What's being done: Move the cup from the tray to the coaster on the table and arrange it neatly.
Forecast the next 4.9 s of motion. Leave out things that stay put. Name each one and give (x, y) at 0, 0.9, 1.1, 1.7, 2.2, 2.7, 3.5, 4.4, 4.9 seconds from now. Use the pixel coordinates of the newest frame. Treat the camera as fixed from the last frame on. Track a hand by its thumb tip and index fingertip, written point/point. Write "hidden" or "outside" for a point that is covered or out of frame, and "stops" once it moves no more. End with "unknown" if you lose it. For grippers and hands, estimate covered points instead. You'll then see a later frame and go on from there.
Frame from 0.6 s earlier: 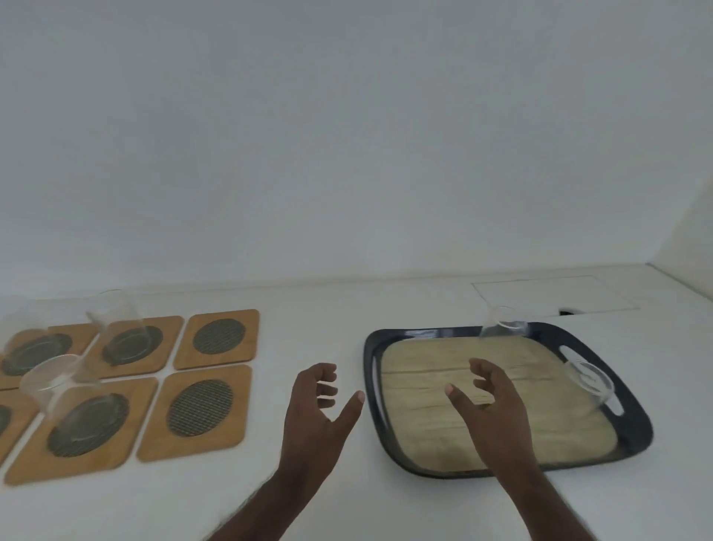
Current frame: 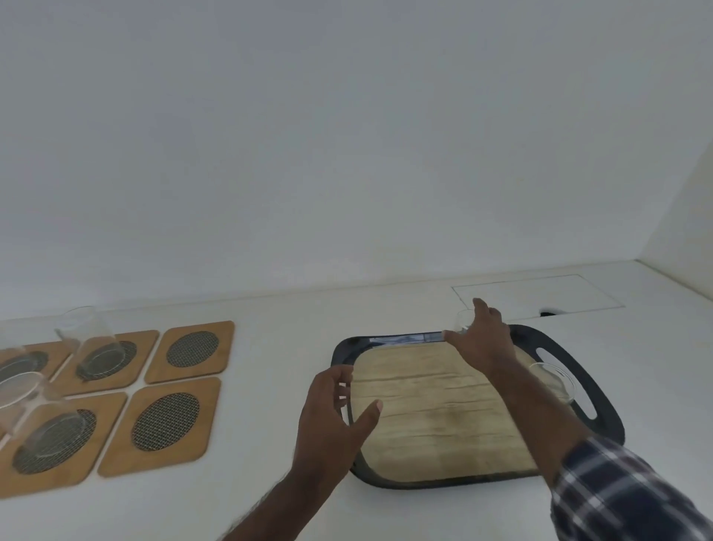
clear drinking glass: (468, 325) (378, 375) (371, 378) (359, 383) (336, 385) (286, 380) (92, 400) (117, 396) (130, 395)
clear drinking glass: (547, 387) (547, 387) (547, 387) (546, 394) (530, 386) (422, 337) (218, 337) (205, 334) (182, 323)
left hand: (377, 404)/(356, 375) (398, 405)/(375, 349) (396, 409)/(367, 358) (389, 410)/(354, 366) (366, 414)/(329, 365) (317, 412)/(281, 364) (148, 419)/(107, 384) (166, 416)/(130, 383) (169, 418)/(140, 384)
right hand: (446, 333)/(474, 304) (357, 382)/(365, 323) (384, 364)/(396, 313) (506, 398)/(583, 396) (492, 397)/(536, 390) (394, 362)/(427, 330) (191, 369)/(222, 323) (178, 366)/(207, 328) (156, 348)/(186, 317)

